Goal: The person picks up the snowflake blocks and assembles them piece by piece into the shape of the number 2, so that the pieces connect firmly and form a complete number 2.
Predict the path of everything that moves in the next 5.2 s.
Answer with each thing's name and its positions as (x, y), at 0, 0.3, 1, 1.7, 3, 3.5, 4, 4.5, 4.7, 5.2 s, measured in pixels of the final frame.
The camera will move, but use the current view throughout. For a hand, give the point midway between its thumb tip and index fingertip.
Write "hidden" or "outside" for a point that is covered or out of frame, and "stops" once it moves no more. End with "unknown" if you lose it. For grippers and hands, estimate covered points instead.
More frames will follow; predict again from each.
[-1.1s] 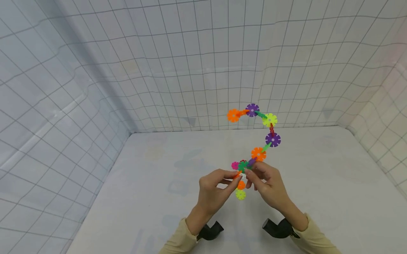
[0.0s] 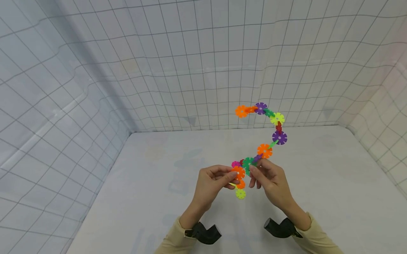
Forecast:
orange snowflake block: (238, 173) (237, 172) (237, 171) (240, 173) (239, 175) (239, 173) (241, 172) (248, 166) stops
left hand: (229, 173) (228, 172) (229, 175) (233, 178) (234, 178) (233, 176) (234, 175) (233, 177) (233, 182) (231, 186)
right hand: (245, 172) (246, 172) (245, 173) (244, 174) (244, 175) (242, 175) (244, 173) (252, 167) stops

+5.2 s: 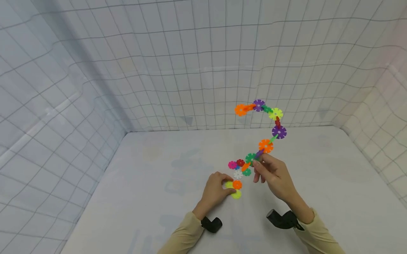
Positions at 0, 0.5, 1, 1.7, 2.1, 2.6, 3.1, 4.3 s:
multicolored snowflake block chain: (266, 146) (265, 147) (266, 147) (268, 149) (269, 150) (266, 151) (265, 152) (260, 153)
orange snowflake block: (245, 167) (245, 168) (245, 168) (245, 170) (245, 171) (243, 172) (242, 173) (238, 176)
yellow snowflake block: (229, 185) (228, 187) (223, 184) (232, 177) (234, 183) stops
left hand: (228, 186) (222, 187) (219, 185) (222, 177) (227, 180) (227, 178) (225, 177) (227, 180)
right hand: (249, 168) (248, 169) (248, 169) (249, 171) (248, 172) (246, 174) (245, 174) (241, 176)

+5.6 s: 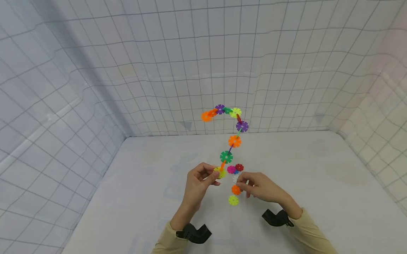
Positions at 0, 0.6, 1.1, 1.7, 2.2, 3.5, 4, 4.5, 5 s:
multicolored snowflake block chain: (235, 141) (227, 137) (227, 138) (234, 141) (239, 143) (240, 146) (234, 143) stops
yellow snowflake block: (233, 200) (234, 201) (234, 188) (237, 174) (229, 172) (226, 172) (224, 170) stops
orange snowflake block: (236, 190) (236, 190) (236, 190) (236, 190) (236, 190) (236, 190) (236, 190) (236, 188) (235, 175)
right hand: (231, 187) (229, 202) (229, 188) (233, 177) (230, 179) (226, 178) (231, 179) (230, 191) (227, 174)

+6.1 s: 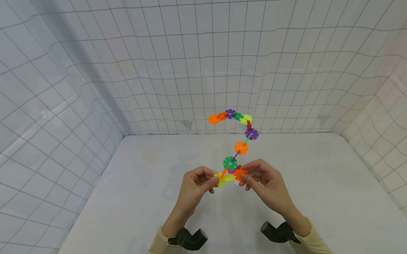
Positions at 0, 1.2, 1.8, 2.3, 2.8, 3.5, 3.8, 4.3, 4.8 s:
multicolored snowflake block chain: (241, 147) (241, 149) (243, 151) (244, 152) (240, 149) (236, 147) (236, 146) stops
orange snowflake block: (225, 172) (224, 173) (224, 174) (224, 174) (221, 172) (218, 169) stops
yellow snowflake block: (219, 179) (218, 179) (218, 180) (218, 179) (215, 177) (213, 176) stops
yellow snowflake block: (230, 177) (229, 178) (228, 180) (229, 180) (225, 177) (224, 175) stops
orange snowflake block: (240, 174) (240, 178) (238, 179) (238, 179) (234, 175) (233, 172) stops
green snowflake block: hidden hidden hidden hidden (246, 178) (248, 180) (249, 172) (245, 168) (245, 171)
left hand: (212, 178) (212, 178) (212, 179) (211, 178) (209, 176) (207, 175) stops

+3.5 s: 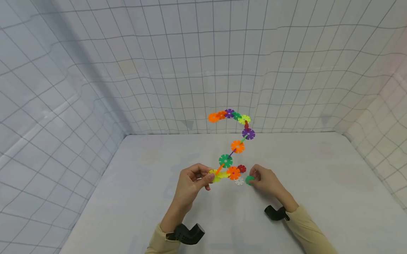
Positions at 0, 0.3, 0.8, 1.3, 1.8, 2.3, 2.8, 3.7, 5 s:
green snowflake block: (249, 180) (250, 172) (246, 169) (247, 171) stops
right hand: (243, 180) (241, 170) (240, 167) (241, 172) (241, 174) stops

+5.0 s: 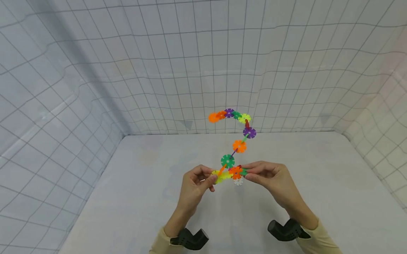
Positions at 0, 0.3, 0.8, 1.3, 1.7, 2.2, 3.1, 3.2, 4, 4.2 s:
multicolored snowflake block chain: (239, 146) (239, 145) (239, 145) (232, 149) (232, 151) (226, 147) stops
orange snowflake block: (221, 171) (223, 168) (223, 168) (215, 172) (211, 169) (205, 166) (201, 164) stops
yellow snowflake block: (216, 177) (219, 174) (218, 174) (209, 179) (204, 174) (198, 171) (194, 170) stops
yellow snowflake block: (226, 176) (228, 174) (227, 174) (220, 177) (215, 175) (207, 172) stops
orange snowflake block: (236, 173) (237, 171) (237, 171) (229, 174) (224, 173) (217, 170) (214, 169) stops
green snowflake block: (244, 172) (244, 170) (244, 170) (237, 174) (234, 175) (228, 171) stops
white snowflake block: (238, 181) (238, 181) (238, 181) hidden hidden hidden (241, 184) (241, 182) (239, 172) (240, 173)
left hand: (211, 175) (212, 173) (215, 175) (224, 179) (219, 176) (212, 174) stops
right hand: (240, 176) (241, 173) (240, 175) (233, 180) (230, 178) (229, 180) (231, 185) (231, 183) (232, 170) (232, 171)

